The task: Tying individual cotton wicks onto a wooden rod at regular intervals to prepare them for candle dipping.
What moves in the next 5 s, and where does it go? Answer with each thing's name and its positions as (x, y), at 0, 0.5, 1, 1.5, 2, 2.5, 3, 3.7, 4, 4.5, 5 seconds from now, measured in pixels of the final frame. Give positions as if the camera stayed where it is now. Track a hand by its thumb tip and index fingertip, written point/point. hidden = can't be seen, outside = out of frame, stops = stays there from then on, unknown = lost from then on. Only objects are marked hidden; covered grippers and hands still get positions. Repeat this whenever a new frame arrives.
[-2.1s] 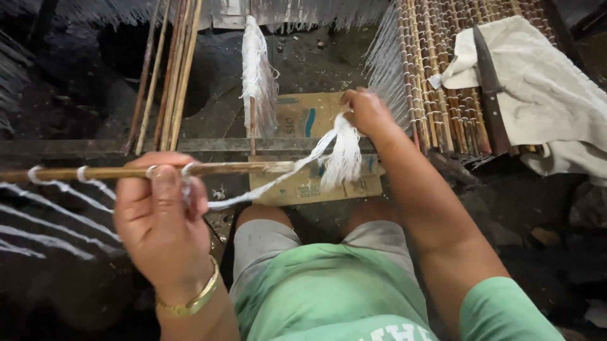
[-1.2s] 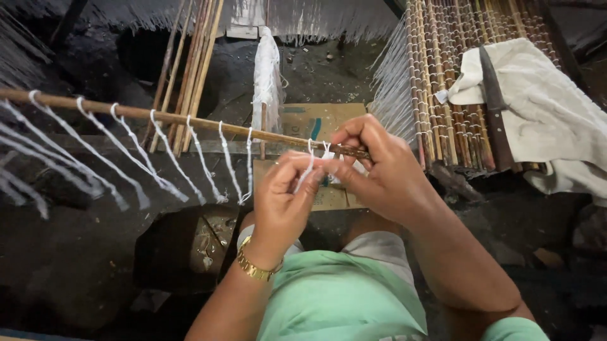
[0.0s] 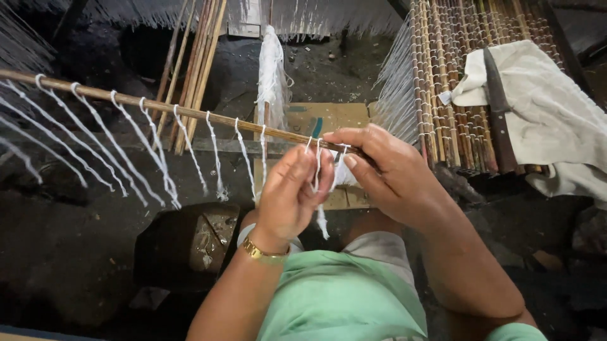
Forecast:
brown wooden rod with wicks: (166, 108) (292, 10) (358, 19) (403, 25) (419, 60) (411, 77) stops
small bundle of white cotton wicks: (342, 171) (342, 171) (342, 171) (342, 171) (342, 171) (342, 171) (356, 152) (183, 177) (182, 174) (195, 159) (214, 151)
pale wooden rod: (203, 74) (203, 74) (203, 74) (203, 74) (203, 74) (203, 74) (203, 74) (204, 57) (223, 54) (338, 171) (361, 180)
left hand: (305, 157)/(313, 170) (298, 169)/(306, 185) (288, 215)/(288, 224) (284, 215)/(286, 218) (284, 214)/(287, 218) (294, 217)/(294, 216) (319, 171)/(323, 170) (162, 153)/(172, 142) (175, 152)/(170, 132) (190, 135)/(188, 115) (199, 129)/(196, 106)
right hand: (352, 158)/(327, 138) (439, 85)/(414, 63) unknown

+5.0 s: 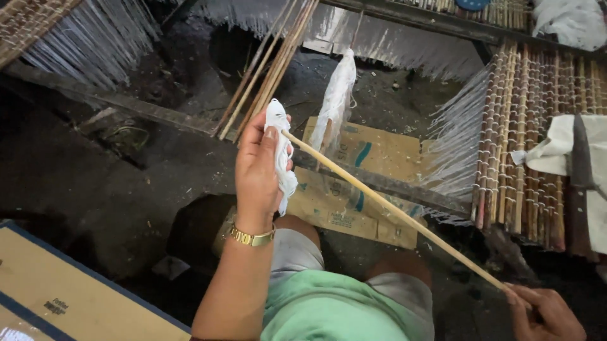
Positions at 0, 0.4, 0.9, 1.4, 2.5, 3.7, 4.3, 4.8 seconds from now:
small bundle of white cotton wicks: (282, 154) (284, 154) (286, 155) (289, 154) (307, 175) (404, 245) stops
pale wooden rod: (403, 216) (402, 210) (405, 211) (408, 208) (410, 225) (475, 270) (362, 201) (351, 189)
left hand: (271, 131)/(273, 110) (274, 131)/(274, 111) (275, 131)/(277, 111) (278, 132)/(285, 115) (306, 161)/(297, 135) (376, 206)/(386, 206) (416, 244)/(424, 233) (396, 237)/(394, 225)
right hand: (509, 297)/(508, 285) (512, 289)/(510, 286) (515, 293)/(515, 287) (515, 297)/(518, 287) (509, 297)/(508, 301) (429, 255)/(433, 235) (443, 234)/(431, 228) (443, 230)/(431, 231)

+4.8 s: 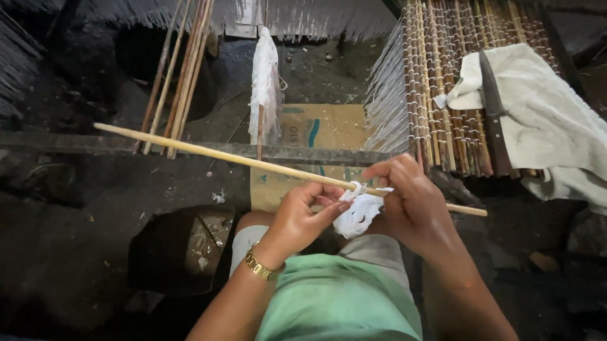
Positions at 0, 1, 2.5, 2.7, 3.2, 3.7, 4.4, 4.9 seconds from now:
small bundle of white cotton wicks: (358, 210) (349, 181) (345, 181) (350, 181) (351, 175) (338, 182) (370, 189) (359, 187)
pale wooden rod: (292, 172) (285, 134) (274, 133) (277, 131) (295, 133) (270, 121) (344, 125) (291, 126)
left hand: (348, 207)/(344, 195) (296, 149)/(310, 151) (341, 163)/(341, 154) (305, 145)/(315, 145) (297, 153)/(297, 137) (253, 129)/(269, 149) (197, 127)/(203, 122) (218, 176)/(234, 177)
right hand: (385, 188)/(375, 192) (360, 162)/(369, 158) (355, 145)/(363, 148) (354, 148)/(368, 148) (362, 150)/(370, 141) (348, 152)/(351, 147) (391, 140)/(399, 134) unknown

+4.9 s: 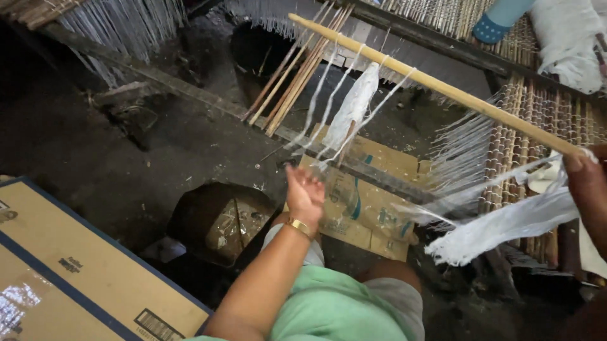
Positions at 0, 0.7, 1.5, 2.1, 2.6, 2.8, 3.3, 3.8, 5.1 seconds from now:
small bundle of white cotton wicks: (433, 219) (423, 207) (427, 212) (423, 210) (430, 203) (424, 208) (406, 206) (451, 203) (431, 219)
pale wooden rod: (393, 144) (321, 115) (325, 108) (327, 97) (310, 87) (309, 83) (323, 94) (364, 108) (327, 107)
left hand: (293, 165)/(305, 172) (417, 189)/(415, 176) (395, 168)/(400, 178) (408, 172)/(412, 175) (397, 159)/(397, 165) (405, 162)/(397, 161) (332, 120)/(342, 128) (318, 126)/(331, 134) (364, 134)/(373, 126)

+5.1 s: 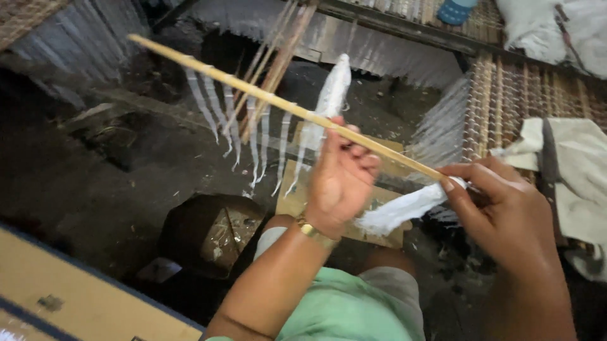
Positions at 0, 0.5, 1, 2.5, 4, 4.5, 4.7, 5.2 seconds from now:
small bundle of white cotton wicks: (408, 207) (411, 200) (412, 195) (410, 200) (402, 194) (406, 198) (410, 193) (404, 181)
pale wooden rod: (292, 108) (272, 88) (278, 91) (290, 101) (281, 83) (278, 92) (280, 73) (262, 64)
left hand: (331, 131)/(340, 122) (410, 188)/(410, 181) (402, 179)/(410, 175) (405, 189)/(409, 184) (394, 171)/(402, 170) (381, 163)/(385, 164) (383, 154)/(384, 148) (378, 137)/(367, 133)
right hand: (447, 184)/(440, 174) (437, 173)/(430, 165) (420, 181)/(428, 172) (418, 179)/(429, 176) (422, 168)/(429, 173) (421, 169)/(434, 171) (435, 167)/(434, 153) (439, 151)/(432, 141)

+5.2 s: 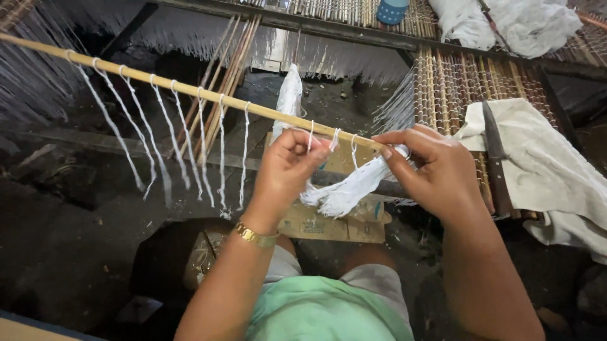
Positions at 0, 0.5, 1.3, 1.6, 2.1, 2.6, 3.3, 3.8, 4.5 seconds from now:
small bundle of white cotton wicks: (357, 186) (355, 182) (369, 164) (349, 159) (344, 179) (344, 186) (353, 183) (350, 184) (448, 186)
pale wooden rod: (197, 92) (192, 73) (257, 42) (191, 80) (190, 80) (201, 86) (200, 97) (199, 104) (214, 111)
left hand: (325, 146)/(315, 144) (300, 130)/(311, 146) (249, 179)/(265, 192) (324, 149)/(336, 147) (345, 154)/(344, 152) (321, 138)/(331, 147) (354, 163)/(349, 164) (332, 142)/(343, 135) (302, 134)/(312, 129)
right hand: (383, 152)/(376, 143) (374, 146)/(370, 142) (401, 96)/(405, 93) (371, 138)/(360, 131) (364, 146)/(360, 136) (374, 145)/(365, 138) (358, 154)/(365, 145) (374, 154)/(363, 149) (509, 148)/(517, 143)

